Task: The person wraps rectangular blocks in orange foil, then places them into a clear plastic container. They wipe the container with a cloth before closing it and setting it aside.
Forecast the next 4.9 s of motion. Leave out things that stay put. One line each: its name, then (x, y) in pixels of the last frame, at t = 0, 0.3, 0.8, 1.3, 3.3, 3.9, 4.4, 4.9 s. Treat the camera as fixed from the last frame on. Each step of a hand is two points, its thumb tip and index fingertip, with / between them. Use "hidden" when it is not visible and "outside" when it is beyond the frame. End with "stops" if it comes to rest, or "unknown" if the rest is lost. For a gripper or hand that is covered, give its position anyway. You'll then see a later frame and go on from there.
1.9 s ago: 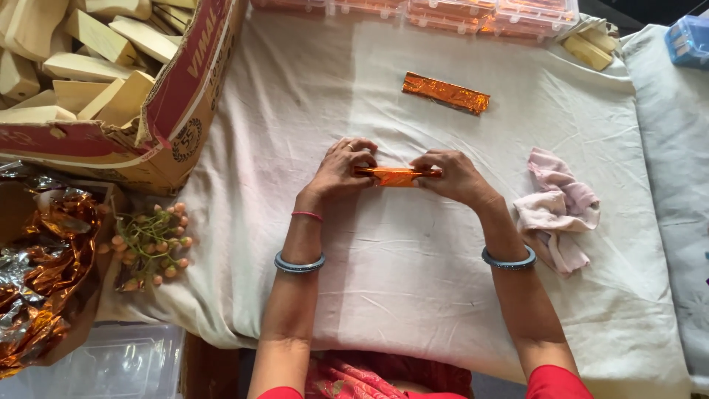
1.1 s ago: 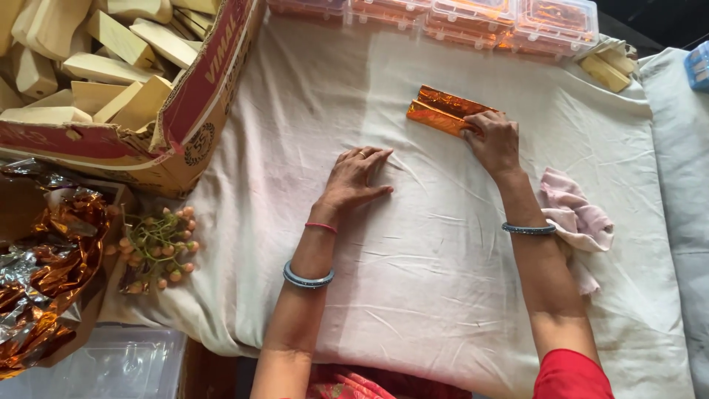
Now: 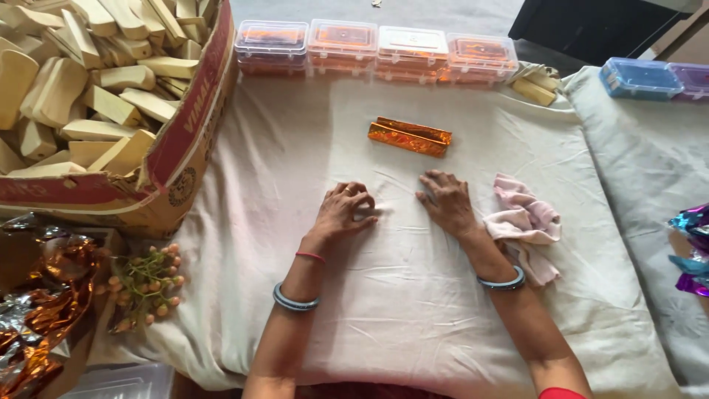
clear plastic hinged container: hidden hidden hidden hidden outside (366, 166) (357, 175) (360, 177)
pale pink cloth: (525, 224) (525, 224) (525, 224) (525, 224) (525, 224) (525, 224) (525, 224) (506, 213)
left hand: (376, 222)/(371, 206) (382, 228)/(377, 213) (416, 284)/(415, 245) (353, 365)/(348, 316) outside (364, 219)/(371, 210) (376, 225)/(360, 198) (316, 162)/(323, 165)
right hand: (417, 195)/(422, 178) (412, 206)/(415, 185) (418, 207)/(416, 190) (427, 203)/(427, 190) (422, 193)/(419, 179) (429, 199)/(426, 185) (454, 205)/(458, 181) (487, 239)/(506, 201)

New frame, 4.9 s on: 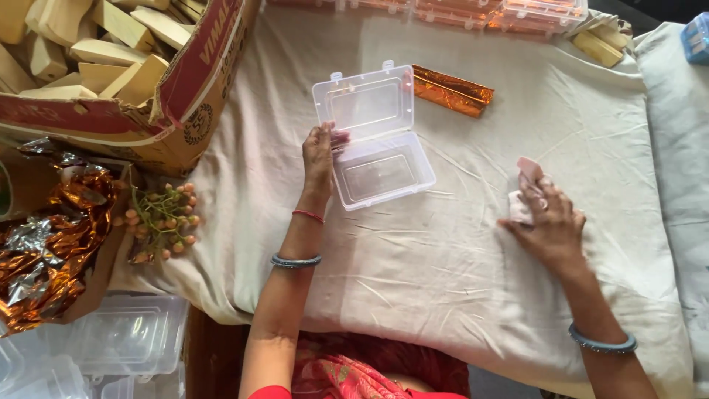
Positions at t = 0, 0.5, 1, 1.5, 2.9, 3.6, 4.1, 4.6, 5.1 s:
clear plastic hinged container: (373, 142) (386, 143) (388, 142) (374, 139) (373, 127) (370, 121) (368, 121) (378, 128) (367, 119)
pale pink cloth: (530, 194) (452, 114) (370, 99) (387, 104) (350, 150) (378, 144) (354, 157) (374, 160) (369, 143)
left hand: (327, 122)/(334, 126) (335, 122)/(351, 120) (340, 125)/(356, 124) (331, 122)/(346, 115) (330, 127)/(340, 125) (335, 126)/(338, 116) (329, 125)/(343, 126) (349, 136)/(351, 123) (329, 123)/(343, 128)
right hand: (504, 219)/(529, 181) (447, 132)/(457, 107) (363, 123)/(351, 102) (386, 121)/(376, 100) (349, 175)/(342, 150) (380, 154)/(386, 127) (354, 182)/(349, 177) (383, 170)/(378, 155) (374, 143)/(371, 127)

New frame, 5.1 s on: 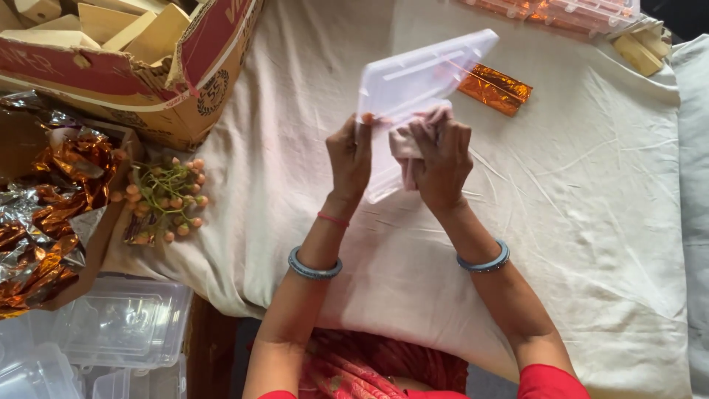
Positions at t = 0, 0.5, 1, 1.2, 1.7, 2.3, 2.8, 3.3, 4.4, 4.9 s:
clear plastic hinged container: (410, 114) (422, 119) (420, 125) (410, 116) (413, 115) (414, 140) (421, 148) (422, 149) (389, 125) (394, 123)
pale pink cloth: (412, 142) (420, 147) (429, 131) (418, 132) (388, 161) (443, 119) (399, 103) (397, 139) (407, 157) (375, 151)
left hand: (368, 115)/(379, 121) (388, 126)/(395, 122) (392, 129)/(397, 120) (375, 123)/(381, 116) (371, 117)/(383, 114) (375, 118)/(381, 115) (410, 149)/(396, 122) (406, 152)/(384, 101) (343, 104)/(356, 98) (345, 105)/(357, 97)
right hand: (409, 140)/(409, 123) (421, 136)/(431, 123) (419, 139)/(429, 108) (412, 148)/(425, 120) (382, 166)/(375, 144) (457, 122)/(449, 100) (406, 107)/(400, 90) (409, 153)/(397, 140) (420, 160)/(414, 142) (362, 176)/(352, 151)

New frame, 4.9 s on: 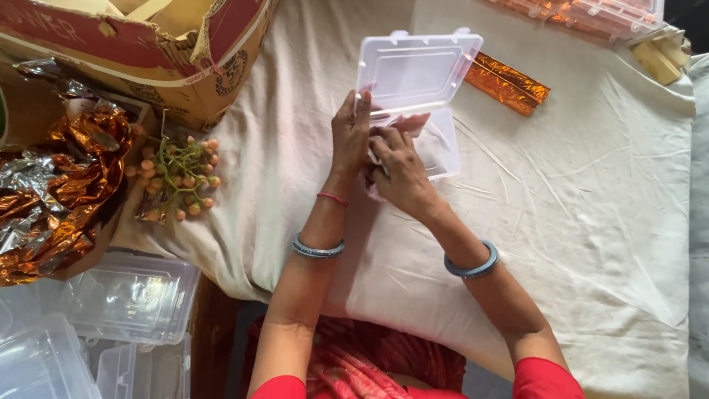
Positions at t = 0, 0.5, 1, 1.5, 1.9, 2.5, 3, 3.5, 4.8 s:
clear plastic hinged container: (413, 114) (395, 103) (420, 148) (420, 150) (409, 153) (418, 152) (419, 132) (408, 116) (416, 108)
pale pink cloth: (397, 140) (455, 135) (515, 93) (379, 118) (437, 106) (482, 170) (599, 212) (617, 209) (617, 209)
left hand: (365, 92)/(376, 85) (360, 92)/(360, 81) (387, 131)/(403, 116) (375, 123)/(361, 73) (376, 122)/(367, 75) (376, 121)/(387, 109) (375, 107)/(382, 106) (360, 105)/(350, 91) (386, 127)/(378, 93)
right hand: (377, 166)/(368, 140) (450, 146)/(450, 139) (518, 109)/(508, 94) (377, 137)/(370, 120) (427, 123)/(429, 110) (480, 156)/(475, 160) (593, 188)/(604, 176) (439, 185)/(449, 164) (509, 99)/(518, 83)

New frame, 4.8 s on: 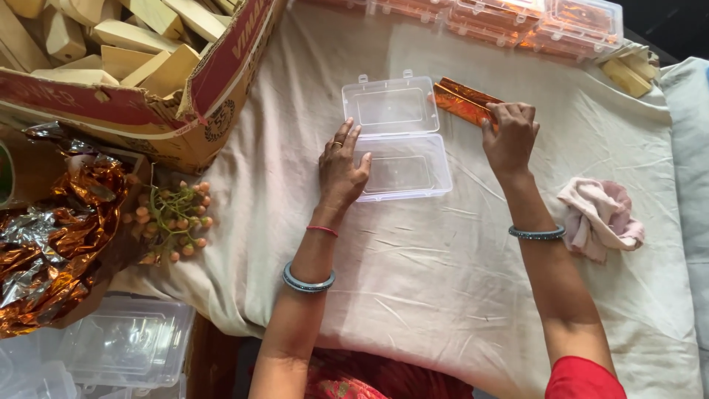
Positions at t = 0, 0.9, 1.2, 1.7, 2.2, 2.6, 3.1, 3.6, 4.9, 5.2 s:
orange foil-wrapped block: (468, 109) (463, 107) (480, 132) (391, 171) (380, 162) (393, 159) (391, 154) stops
left hand: (368, 157)/(358, 127) (368, 156)/(359, 127) (366, 149)/(359, 129) (358, 139)/(361, 126) (373, 160)/(371, 152) (367, 155)/(368, 151) (362, 153)/(360, 153) (368, 160)/(367, 156) stops
right hand: (483, 121)/(488, 107) (479, 126)/(486, 109) (492, 145)/(498, 124) (422, 171)/(416, 153) (409, 160)/(404, 147) (433, 156)/(434, 147) (430, 147)/(434, 145) (428, 148)/(426, 143) (465, 121)/(467, 111) (487, 107)/(494, 89)

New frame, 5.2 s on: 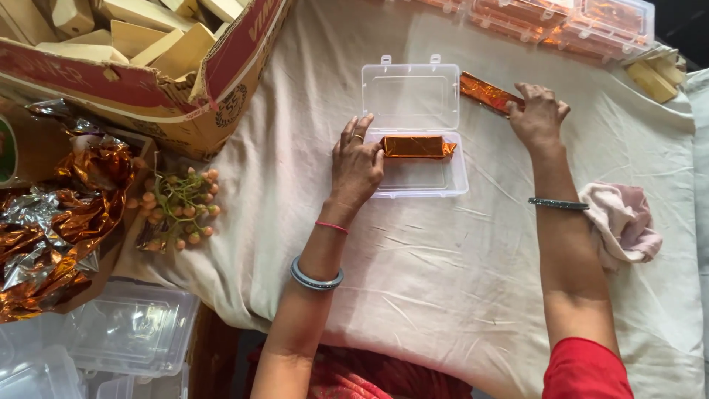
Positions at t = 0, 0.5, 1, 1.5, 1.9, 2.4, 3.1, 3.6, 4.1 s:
orange foil-wrapped block: (414, 146) (414, 146) (414, 146) (414, 146) (414, 146) (414, 146) (414, 146) (414, 146) (473, 144)
orange foil-wrapped block: (495, 96) (497, 113) (418, 172) (409, 179) (410, 174) (408, 174) (447, 169) (447, 169) (457, 169)
left hand: (381, 153)/(382, 151) (380, 151)/(381, 148) (378, 149)/(380, 148) (384, 157)/(377, 158) (384, 161)/(377, 159) (372, 168)/(378, 169) (405, 153)/(408, 132) (423, 144)/(434, 128) (422, 147)/(434, 130)
right hand: (508, 104)/(516, 85) (504, 129)/(514, 119) (445, 179)/(439, 158) (427, 185)/(423, 169) (444, 179)/(444, 166) (445, 180)/(444, 174) (493, 166)/(494, 157) (506, 165)/(509, 167) (504, 160)/(513, 146)

